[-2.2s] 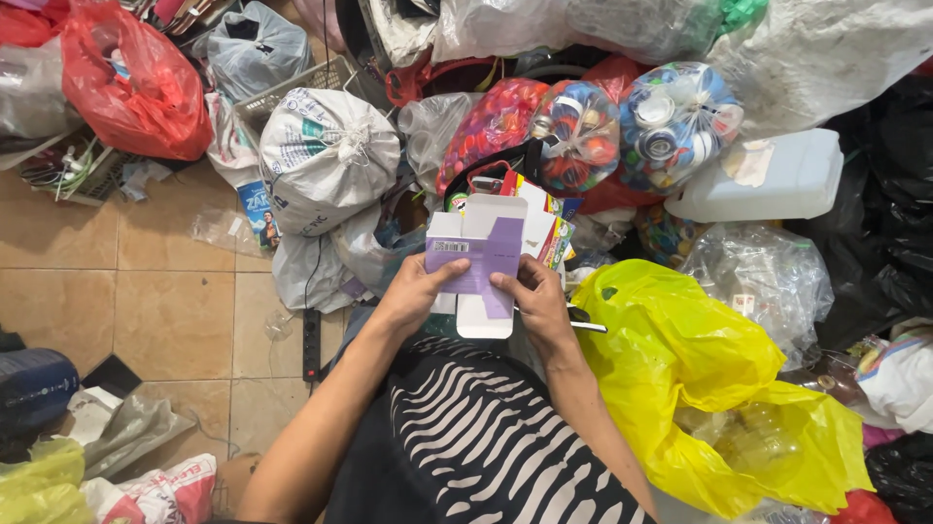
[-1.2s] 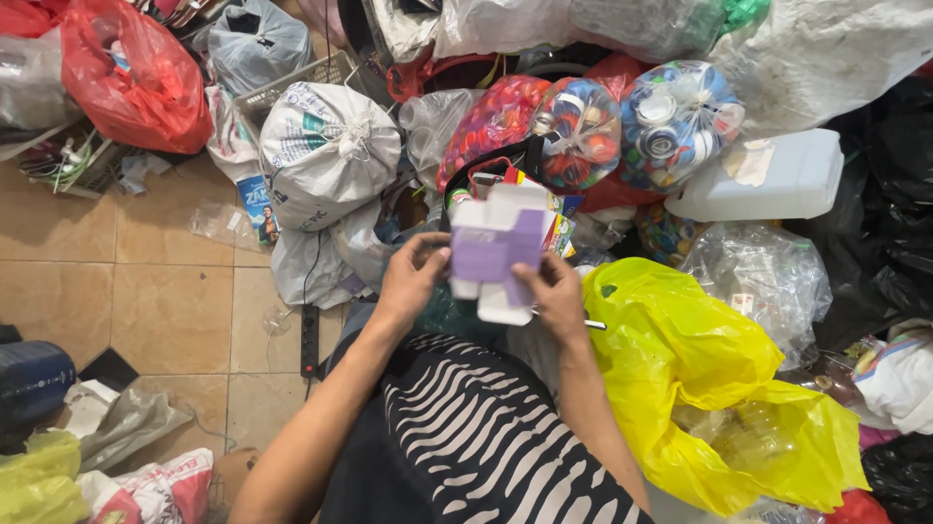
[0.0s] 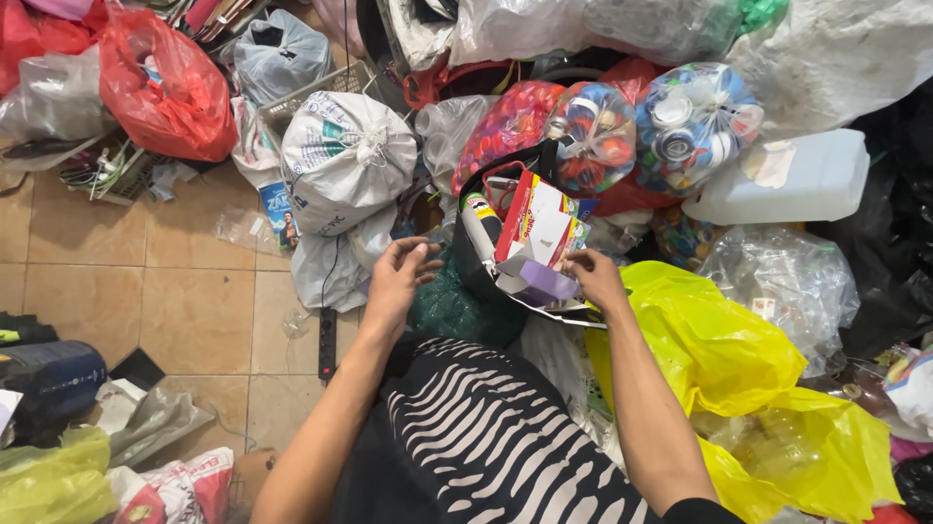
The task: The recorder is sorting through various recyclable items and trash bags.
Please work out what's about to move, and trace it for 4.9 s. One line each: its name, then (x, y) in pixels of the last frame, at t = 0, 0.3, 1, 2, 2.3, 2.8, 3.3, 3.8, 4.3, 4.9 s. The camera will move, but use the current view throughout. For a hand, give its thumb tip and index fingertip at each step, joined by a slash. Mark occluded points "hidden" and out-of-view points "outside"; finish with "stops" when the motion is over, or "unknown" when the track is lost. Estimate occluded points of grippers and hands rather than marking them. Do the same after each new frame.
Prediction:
thin gray metal rod: hidden hidden hidden hidden hidden (365, 251) (470, 277) (513, 285) (498, 275) (516, 258)
left hand: (421, 246)/(427, 242) (414, 252)/(425, 261) (400, 226)/(401, 231) (408, 229)/(413, 222) (380, 237)/(382, 231) (296, 222)/(320, 232) (398, 225)/(429, 246) (469, 217)/(481, 250) (483, 201)/(495, 225) (474, 211)/(505, 232)
right hand: (568, 264)/(567, 257) (577, 253)/(576, 256) (410, 294)/(413, 272) (405, 350)/(407, 346) (401, 318)/(404, 314) (418, 276)/(419, 255) (501, 314)/(522, 324) (539, 312)/(567, 330) (532, 303)/(562, 319) (528, 277)/(544, 299)

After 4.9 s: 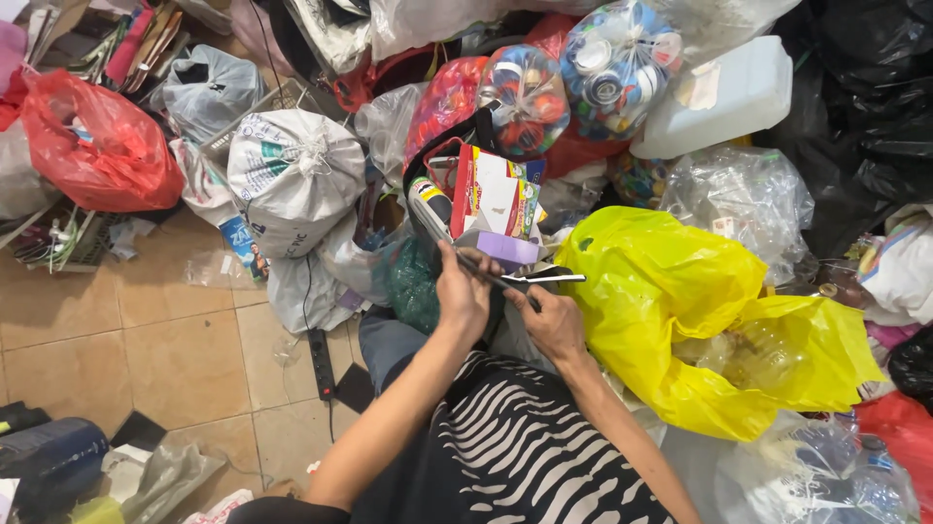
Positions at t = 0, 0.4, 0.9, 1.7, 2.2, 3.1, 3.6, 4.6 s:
thin gray metal rod: (491, 277) (501, 283) (500, 286) (483, 258) (472, 241) (501, 246) (487, 257) (396, 194)
left hand: (436, 242)/(472, 253) (450, 231)/(467, 265) (449, 237)/(478, 265) (461, 234)/(483, 265) (464, 255)/(481, 273) (481, 250)/(471, 288) (489, 259)/(480, 297) (399, 202)/(384, 237)
right hand: (508, 293)/(531, 309) (509, 297)/(537, 309) (505, 293)/(522, 308) (510, 300)/(524, 311) (497, 315)/(514, 310) (485, 347)/(514, 252) (499, 345)/(510, 255) (399, 284)/(402, 196)

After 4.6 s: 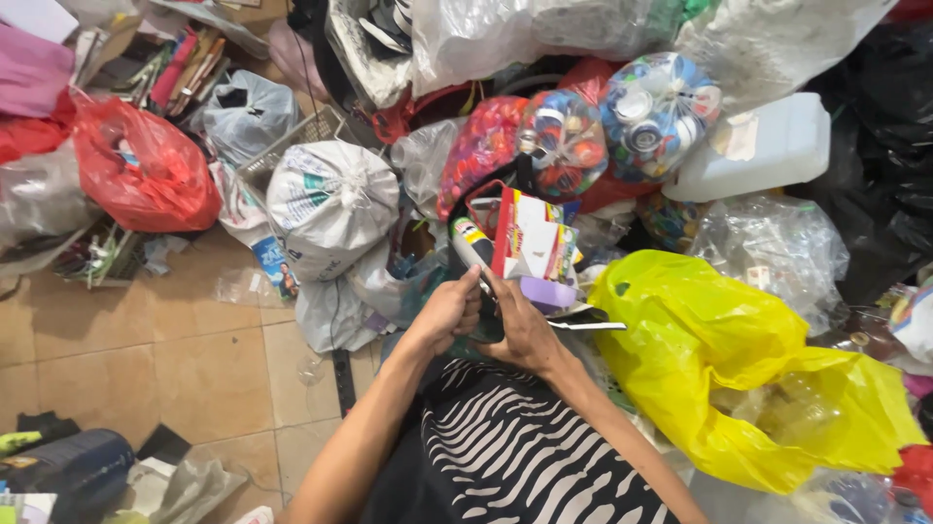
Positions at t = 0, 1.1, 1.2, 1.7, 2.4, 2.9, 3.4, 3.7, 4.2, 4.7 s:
blue-tinted plastic bottle: hidden hidden hidden (428, 250) (428, 250) (425, 251) (403, 224) (397, 220) (486, 249) (727, 367)
left hand: (475, 267)/(458, 300) (361, 215)/(375, 225) (373, 214)/(384, 225) (427, 255)/(423, 265) (420, 273)/(415, 273) (420, 279)/(411, 256) (411, 255)/(399, 246) (402, 242)/(397, 247) (487, 291)/(480, 289) (694, 368)/(681, 350)
right hand: (474, 349)/(487, 267) (438, 225)/(437, 223) (443, 250)/(441, 248) (443, 358)/(447, 360) (460, 379)/(460, 380) (471, 435)/(472, 438) (454, 374)/(454, 374) (449, 301)/(454, 294) (470, 310)/(481, 279) (679, 420)/(686, 405)

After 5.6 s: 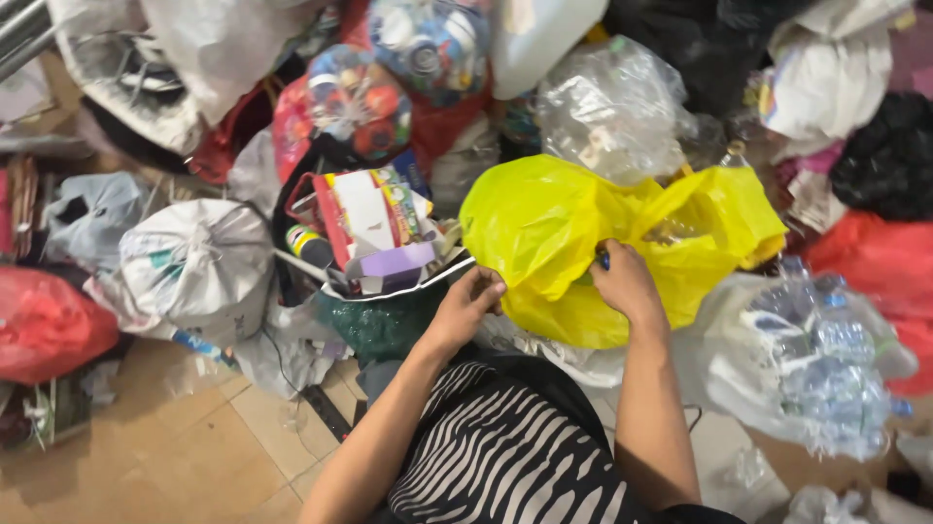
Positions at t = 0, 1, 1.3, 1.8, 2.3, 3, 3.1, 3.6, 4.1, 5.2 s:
blue-tinted plastic bottle: (602, 258) (660, 270) (604, 259) (566, 248) hidden hidden hidden hidden hidden hidden
yellow plastic bag: (605, 250) (605, 252) (608, 256) (583, 224) stops
brown Choco chips lid: (347, 251) (347, 251) (347, 251) (347, 251) (347, 251) (347, 251) (347, 251) (347, 251) (321, 291) (293, 274)
left hand: (503, 288)/(502, 289) (505, 255)/(498, 265) (515, 264)/(503, 278) (441, 283)/(445, 278) (296, 327)/(308, 319) (248, 311)/(249, 313) (258, 301)/(254, 302) (286, 277)/(270, 270) (264, 291)/(256, 276) (148, 365)/(156, 341)
right hand: (590, 271)/(597, 252) (672, 282)/(701, 264) (611, 254)/(633, 234) (632, 255)/(648, 230) (361, 301)/(348, 270) (231, 390)/(234, 370) (235, 378)/(242, 361) (332, 393)/(338, 387) (351, 408)/(357, 402) (214, 342)/(213, 314)

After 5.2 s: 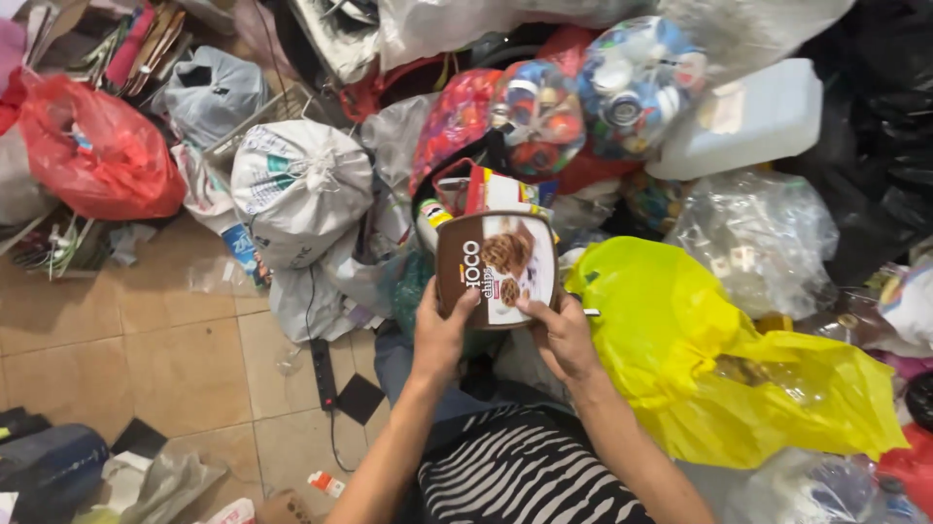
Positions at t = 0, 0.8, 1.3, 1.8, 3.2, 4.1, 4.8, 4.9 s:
brown Choco chips lid: (497, 269) (577, 314) (579, 281) (535, 296) (443, 281) stops
red Pepsodent box with clear plastic piece: hidden hidden hidden hidden hidden hidden (327, 210) (296, 213)
left hand: (476, 292)/(466, 273) (526, 305)/(519, 295) (509, 336)/(505, 325) (514, 331)/(508, 308) (375, 290)/(367, 283) (381, 256)/(371, 244) (324, 225)/(323, 223) (302, 230)/(305, 226)
right hand: (525, 301)/(522, 278) (626, 324)/(632, 311) (625, 279)/(627, 263) (562, 293)/(559, 280) (396, 357)/(396, 346) (475, 447)/(477, 443) (443, 387)/(445, 386) (426, 366)/(427, 364)

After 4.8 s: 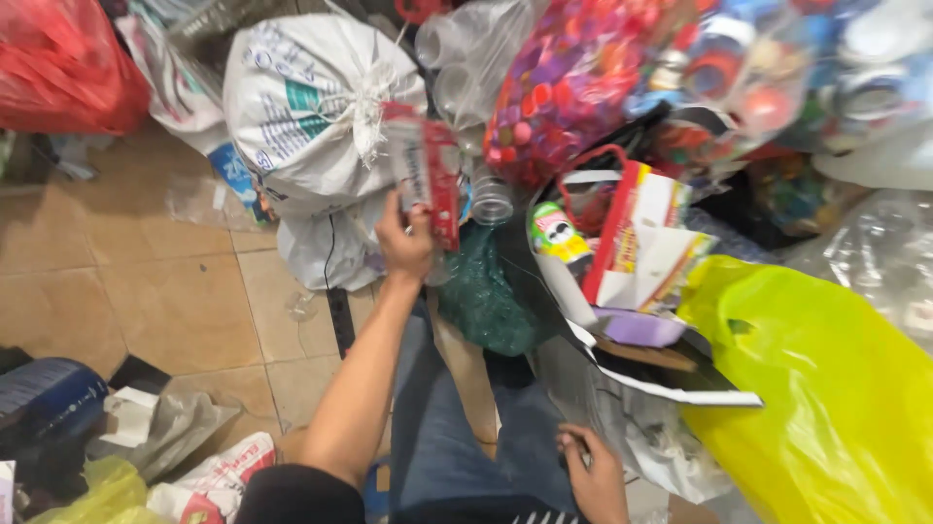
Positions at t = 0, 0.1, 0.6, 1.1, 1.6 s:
red Pepsodent box with clear plastic piece: (424, 178) (387, 191) (510, 400) (735, 448) (526, 448)
round blue plastic cap: hidden hidden (606, 511) outside outside
left hand: (422, 205)/(416, 195) (398, 222)/(398, 209) (522, 442)/(544, 422) (716, 493)/(736, 464) (524, 489)/(568, 462)
right hand: (568, 437)/(565, 429) (566, 432)/(561, 421) outside/(623, 480) outside/(833, 518) outside

